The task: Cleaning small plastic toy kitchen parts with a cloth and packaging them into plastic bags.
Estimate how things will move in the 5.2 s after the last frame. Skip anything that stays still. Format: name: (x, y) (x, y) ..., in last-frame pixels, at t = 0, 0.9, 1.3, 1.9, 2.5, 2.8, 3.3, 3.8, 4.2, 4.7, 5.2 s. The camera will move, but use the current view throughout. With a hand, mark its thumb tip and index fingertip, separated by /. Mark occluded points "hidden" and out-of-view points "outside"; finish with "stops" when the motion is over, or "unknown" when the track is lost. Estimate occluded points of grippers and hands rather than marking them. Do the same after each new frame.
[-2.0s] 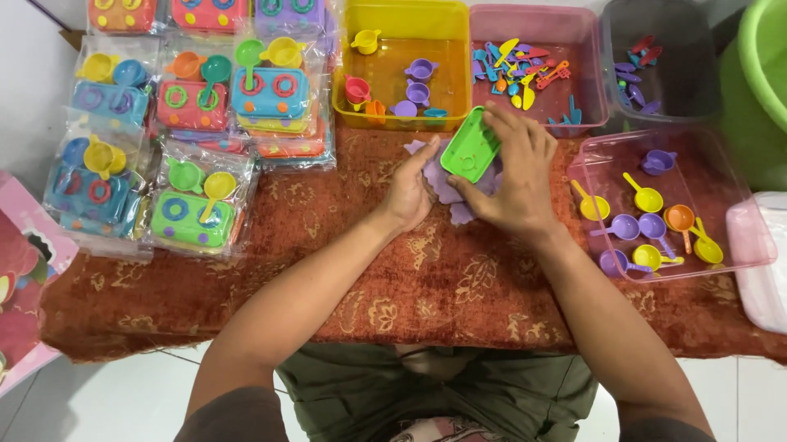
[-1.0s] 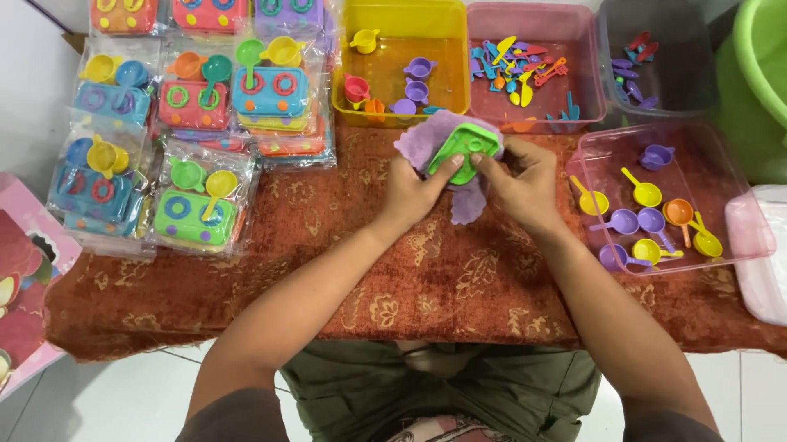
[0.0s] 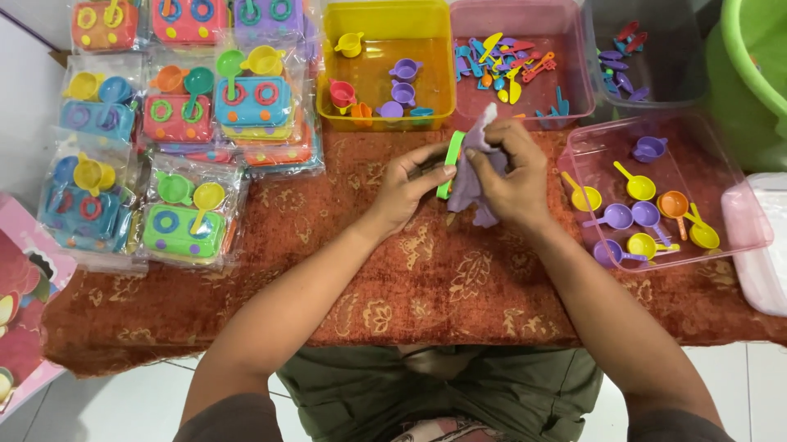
green toy stove with orange burners: (450, 165) (447, 171) (438, 162) (438, 162) (425, 156) (433, 169) (437, 166) (444, 168) (447, 174) (445, 179) (439, 169)
purple and white cloth: (477, 169) (474, 172) (462, 156) (455, 157) (440, 166) (456, 163) (456, 173) (466, 186) (477, 171) (473, 168) (466, 182)
left hand: (456, 171)/(454, 143) (453, 167)/(456, 150) (434, 149)/(445, 144) (438, 145)/(448, 141) (410, 133)/(422, 128) (429, 146)/(445, 133) (435, 147)/(454, 135) (444, 163)/(462, 132) (447, 164)/(462, 139) (443, 161)/(457, 149) (432, 154)/(451, 135)
right hand: (465, 152)/(475, 145) (467, 153)/(467, 150) (454, 170)/(442, 164) (445, 176)/(436, 174) (438, 190)/(430, 183) (447, 174)/(449, 169) (443, 169)/(443, 159) (458, 163)/(460, 153) (467, 147)/(467, 145) (464, 152)/(456, 153) (459, 163)/(457, 157)

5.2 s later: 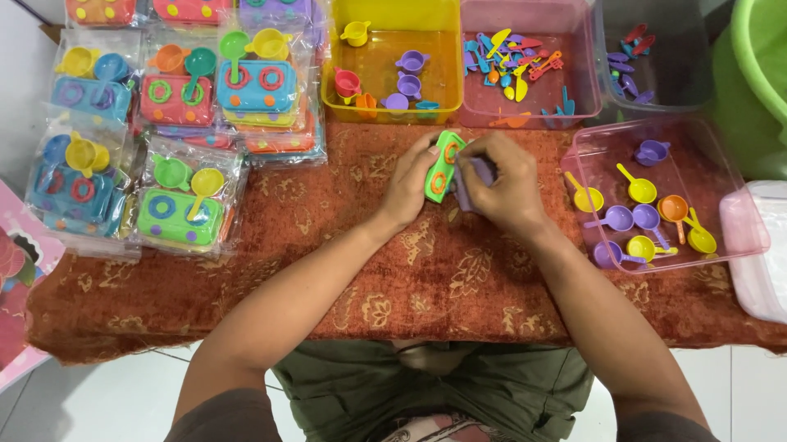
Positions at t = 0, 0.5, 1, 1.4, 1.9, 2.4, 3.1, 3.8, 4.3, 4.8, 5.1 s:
green toy stove with orange burners: (444, 166) (433, 163) (425, 156) (420, 147) (435, 150) (427, 167) (433, 171) (434, 173) (447, 168) (445, 162) (436, 161)
purple and white cloth: (471, 179) (466, 175) (454, 161) (434, 162) (432, 167) (436, 158) (454, 177) (454, 171) (469, 174) (459, 164) (451, 150)
left hand: (439, 151)/(457, 132) (419, 140)/(438, 133) (408, 132)/(424, 129) (402, 120)/(422, 116) (405, 125)/(462, 121) (413, 124)/(450, 120) (427, 125)/(462, 130) (435, 133)/(447, 170) (455, 152)/(460, 129) (460, 169)/(455, 115) (450, 175)/(461, 154)
right hand: (464, 160)/(463, 154) (453, 166)/(451, 163) (430, 183)/(425, 185) (431, 183)/(424, 183) (428, 174)/(424, 172) (433, 165)/(426, 163) (452, 147)/(447, 142) (453, 146)/(447, 144) (467, 138)/(462, 133) (463, 144)/(455, 141) (452, 151)/(446, 151)

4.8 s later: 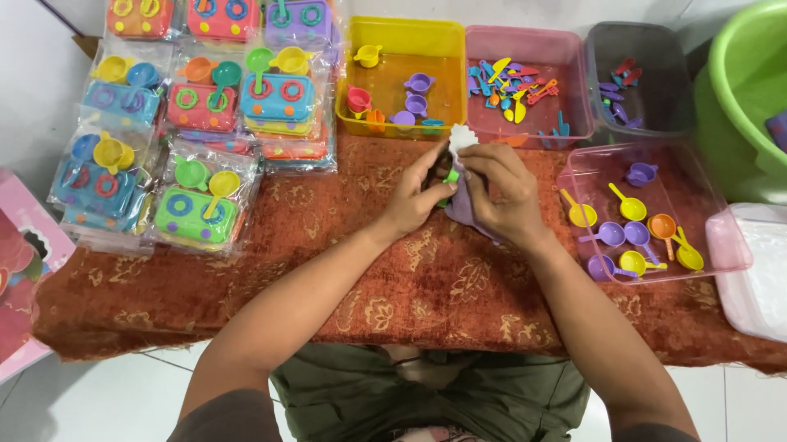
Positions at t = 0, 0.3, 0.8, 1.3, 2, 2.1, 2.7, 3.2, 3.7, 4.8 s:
green toy stove with orange burners: (450, 180) (441, 180) (442, 179) (443, 185) (439, 187) (442, 180) (446, 174) (444, 174) (436, 189) (437, 190)
purple and white cloth: (464, 182) (457, 169) (462, 187) (460, 193) (452, 171) (464, 186) (469, 182) (467, 184) (453, 165) (454, 176)
left hand: (464, 187)/(461, 138) (454, 193)/(464, 174) (454, 188)/(458, 174) (455, 199)/(457, 194) (451, 194)/(449, 188) (453, 192)/(454, 188) (449, 167)/(467, 170) (443, 164)/(461, 141) (430, 162)/(446, 144) (429, 150)/(461, 160)
right hand: (468, 164)/(461, 161) (458, 170)/(453, 169) (459, 166)/(453, 166) (458, 172)/(448, 173) (456, 172)/(448, 172) (461, 167)/(455, 164) (464, 165)/(460, 160) (461, 166)/(458, 161) (448, 179)/(443, 176) (449, 173)/(445, 170)

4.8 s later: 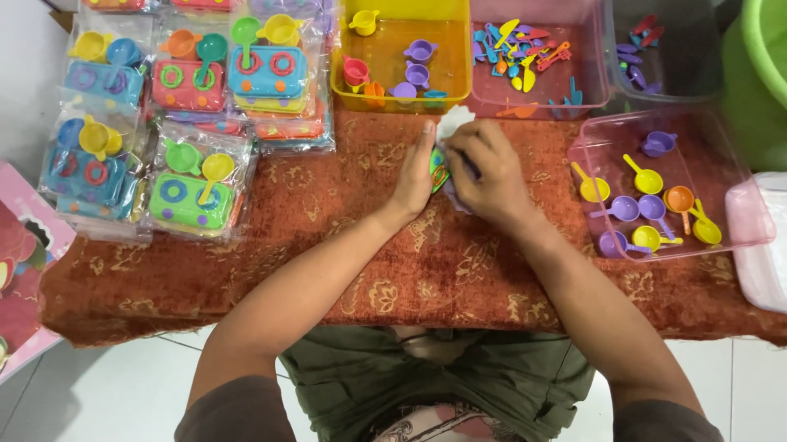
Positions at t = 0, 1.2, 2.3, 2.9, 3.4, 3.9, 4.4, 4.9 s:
green toy stove with orange burners: (438, 166) (433, 153) (435, 154) (430, 152) (431, 152) (429, 147) (424, 149) (422, 146)
purple and white cloth: (456, 150) (453, 159) (457, 166) (463, 177) (450, 153) stops
left hand: (428, 122)/(464, 132) (403, 111)/(450, 109) (411, 113)/(455, 111) (396, 110)/(444, 109) (401, 111)/(448, 109) (395, 107)/(447, 111) (386, 110)/(438, 111) (386, 107)/(438, 108)
right hand: (451, 147)/(447, 144) (444, 164)/(440, 160) (451, 151)/(450, 146) (456, 162)/(455, 157) (438, 161)/(435, 156) (428, 176)/(422, 177) (435, 174)/(433, 171) (440, 175)/(435, 168)

